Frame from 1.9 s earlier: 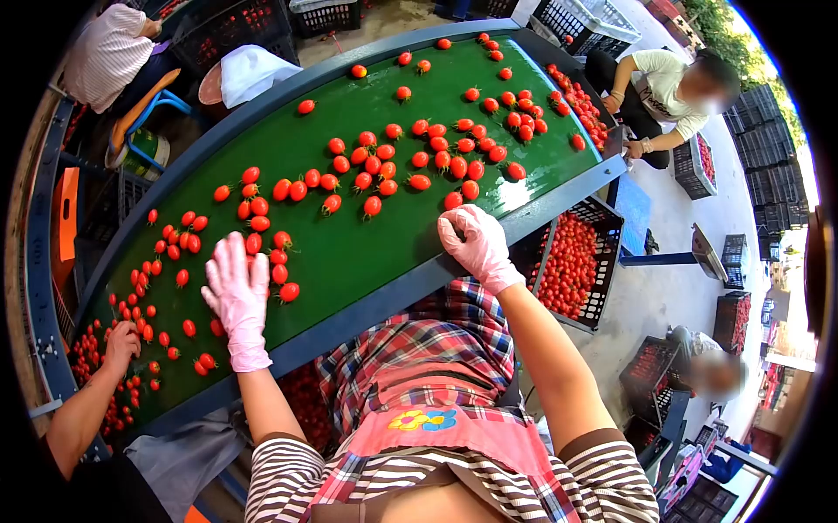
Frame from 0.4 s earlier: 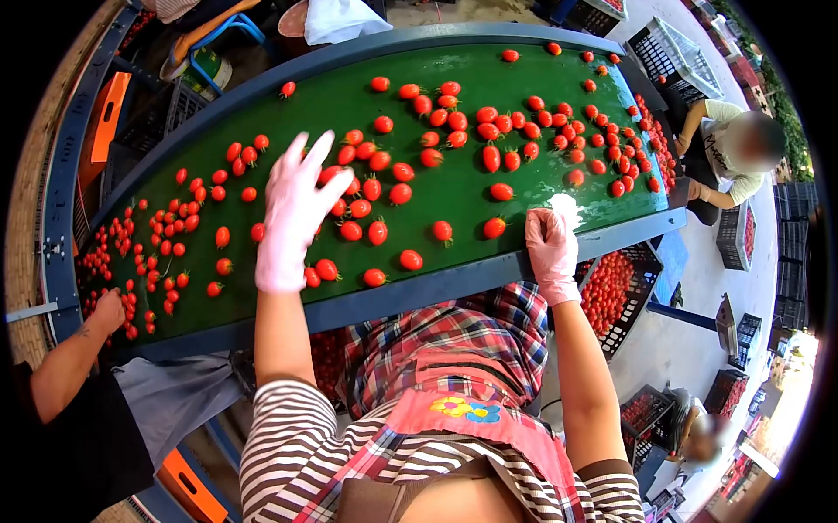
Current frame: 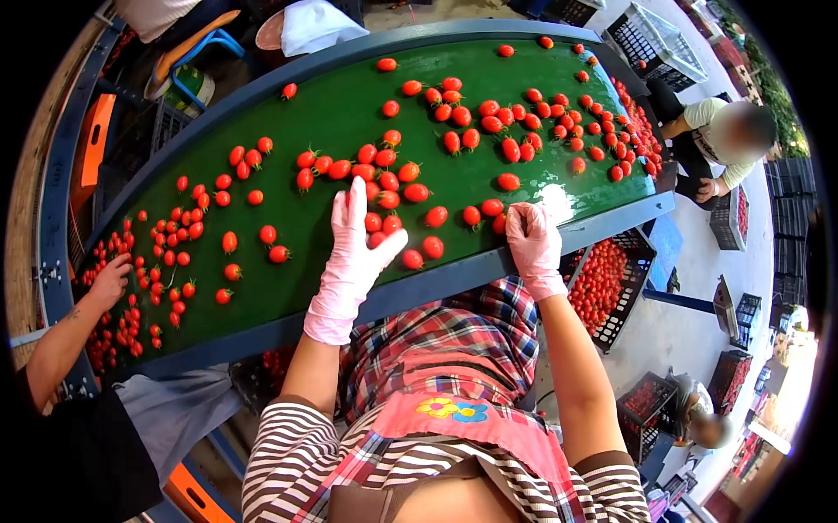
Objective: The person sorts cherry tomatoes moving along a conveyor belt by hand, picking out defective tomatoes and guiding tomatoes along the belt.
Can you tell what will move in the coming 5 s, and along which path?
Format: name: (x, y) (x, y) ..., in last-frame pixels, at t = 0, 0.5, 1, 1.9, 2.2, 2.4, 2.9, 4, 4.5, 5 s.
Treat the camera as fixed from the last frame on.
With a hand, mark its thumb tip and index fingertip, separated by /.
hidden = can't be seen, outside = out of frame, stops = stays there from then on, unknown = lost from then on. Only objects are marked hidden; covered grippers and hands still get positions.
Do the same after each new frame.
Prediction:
red cherry tomato with green stem: hidden hidden hidden (536, 115) (561, 121) (566, 146) hidden hidden hidden hidden
left hand: (400, 240)/(357, 176) (416, 188)/(398, 132) (382, 230)/(357, 165) (324, 257)/(306, 224) (324, 259)/(310, 227) (326, 253)/(314, 222) (333, 256)/(310, 228) (490, 142)/(497, 116) (409, 241)/(393, 178) (472, 184)/(460, 131)
right hand: (510, 214)/(514, 208) (511, 212)/(525, 187) (516, 209)/(521, 206) (538, 108)/(525, 95) (557, 123)/(556, 114) (567, 150)/(561, 132) (573, 170)/(596, 157) (477, 214)/(479, 197) (479, 216)/(485, 192) (488, 210)/(491, 195)

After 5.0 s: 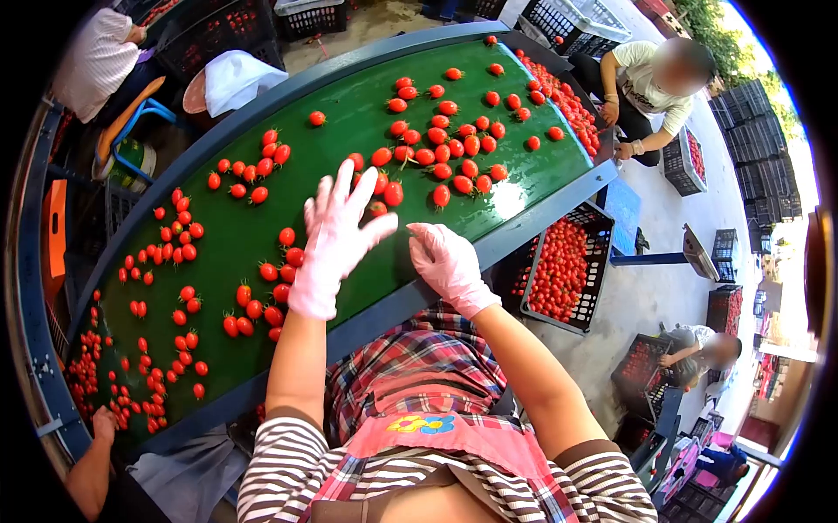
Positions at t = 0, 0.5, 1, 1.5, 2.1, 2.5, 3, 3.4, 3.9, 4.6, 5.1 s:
red cherry tomato: hidden (498, 112) (518, 140) (625, 228) hidden hidden hidden hidden hidden hidden hidden
left hand: (390, 223)/(367, 173) (347, 287)/(335, 250) (356, 291)/(347, 258) (364, 293)/(351, 259) (270, 167)/(242, 146) (347, 68)/(329, 61) (398, 91)/(381, 68) (373, 225)/(364, 161) (334, 255)/(303, 213) (335, 305)/(341, 275) (321, 322)/(322, 293)
right hand: (413, 245)/(414, 229) (500, 117)/(493, 118) (509, 144)/(508, 130) (605, 215)/(593, 204) (463, 210)/(466, 200) (447, 205)/(449, 194) (452, 202)/(454, 194) (459, 206)/(461, 201) (470, 200)/(473, 183) (539, 111)/(542, 108) (510, 197)/(532, 169)

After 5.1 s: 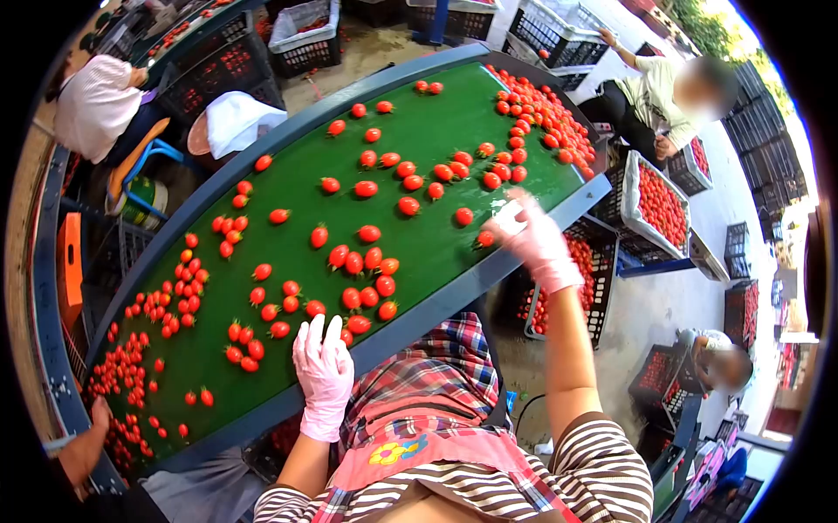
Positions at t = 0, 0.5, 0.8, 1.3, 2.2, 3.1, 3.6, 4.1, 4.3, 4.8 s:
red cherry tomato: hidden hidden hidden hidden hidden (446, 175) (477, 190) hidden hidden hidden
left hand: (336, 344)/(335, 319) (369, 335)/(365, 309) (304, 311)/(281, 283) (373, 432)/(355, 408) (395, 315)/(390, 291) (399, 314)/(397, 290) (399, 313)/(398, 289) (402, 309)/(403, 286) (402, 311)/(404, 289) (403, 311)/(402, 282)
right hand: (489, 227)/(511, 198) (363, 291)/(355, 265) (391, 302)/(400, 265) (487, 114)/(497, 100) (490, 249)/(497, 198) (440, 181)/(438, 167) (482, 196)/(467, 166) (501, 196)/(493, 161) (523, 183)/(532, 168) (512, 142)/(516, 128)

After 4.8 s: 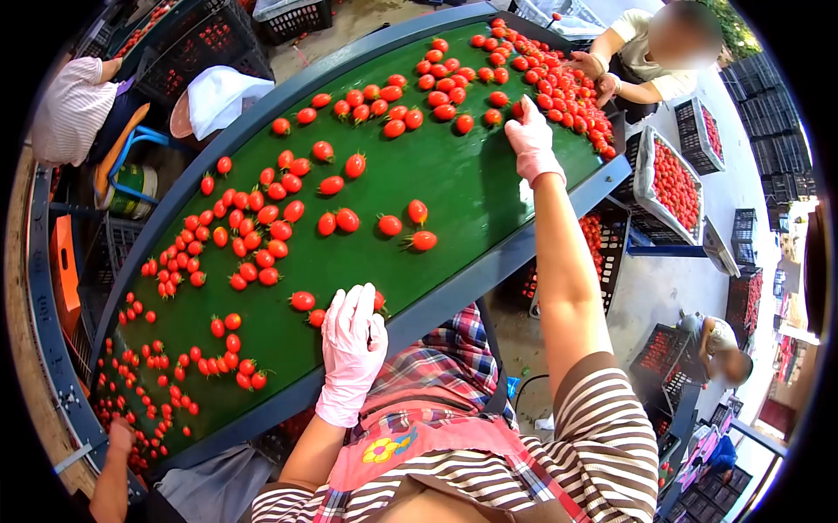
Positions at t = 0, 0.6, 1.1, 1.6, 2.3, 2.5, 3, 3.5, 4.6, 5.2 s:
red cherry tomato: (519, 110) (441, 195) hidden hidden hidden hidden hidden hidden hidden hidden
red cherry tomato: hidden hidden hidden hidden (484, 110) (591, 199) hidden hidden hidden hidden
left hand: (372, 318)/(368, 288) (371, 313)/(368, 285) (425, 281)/(433, 253) (357, 127)/(336, 106) (480, 103)/(488, 97) (581, 172)/(590, 138) (389, 105)/(384, 78) (370, 211)/(354, 168) (254, 297)/(221, 275) (352, 97)/(346, 91)
right hand: (508, 116)/(513, 99) (433, 211)/(442, 154) (573, 213)/(587, 201) (467, 220)/(494, 176) (463, 227)/(474, 202) (468, 229)/(479, 209) (467, 217)/(481, 193) (437, 237)/(462, 187) (430, 247)/(447, 256) (404, 239)/(421, 255)

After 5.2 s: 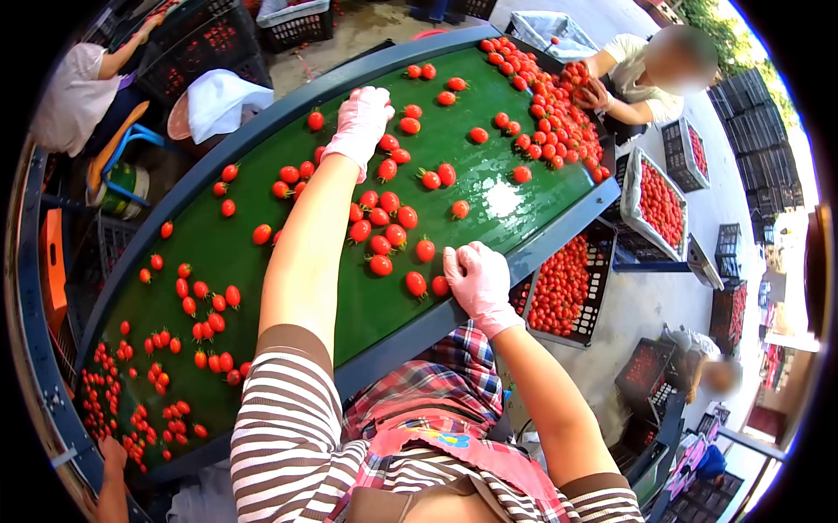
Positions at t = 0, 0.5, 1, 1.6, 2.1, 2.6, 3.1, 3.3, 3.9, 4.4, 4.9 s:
red cherry tomato: (359, 95) (505, 158) hidden hidden hidden hidden hidden hidden hidden hidden hidden
left hand: (391, 108)/(383, 101) (505, 157)/(507, 156) (435, 192)/(425, 158) (324, 348)/(272, 316) (285, 358)/(234, 346) (279, 225)/(258, 201) (355, 250)/(340, 242) (395, 241)/(382, 236) (361, 189)/(336, 159) (365, 203)/(344, 171) (321, 338)/(288, 307)
right hand: (446, 253)/(461, 269) (478, 249)/(491, 262) (475, 247)/(486, 259) (458, 280)/(480, 231) (384, 284)/(398, 226) (460, 269)/(462, 261) (451, 273)/(451, 265) (457, 268)/(458, 261) (460, 263)/(463, 259) (479, 261)/(485, 250) (483, 267)/(490, 253)

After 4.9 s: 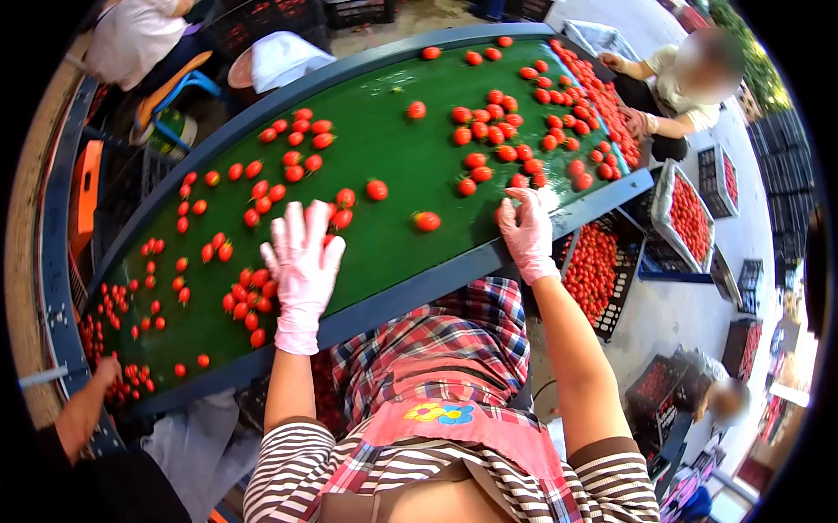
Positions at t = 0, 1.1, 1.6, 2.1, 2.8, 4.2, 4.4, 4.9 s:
left hand: (339, 245)/(315, 206) (304, 119)/(301, 115) (347, 100)/(355, 105) (334, 86)/(329, 91) (333, 167)/(306, 143) (400, 243)/(398, 215) (400, 262)/(396, 236) (383, 264)/(379, 233)
right hand: (503, 203)/(511, 192) (478, 211)/(483, 199) (480, 202)/(484, 193) (489, 199)/(494, 192) (486, 201)/(493, 182) (498, 191)/(502, 182) (519, 163)/(524, 153) (534, 88)/(540, 78)

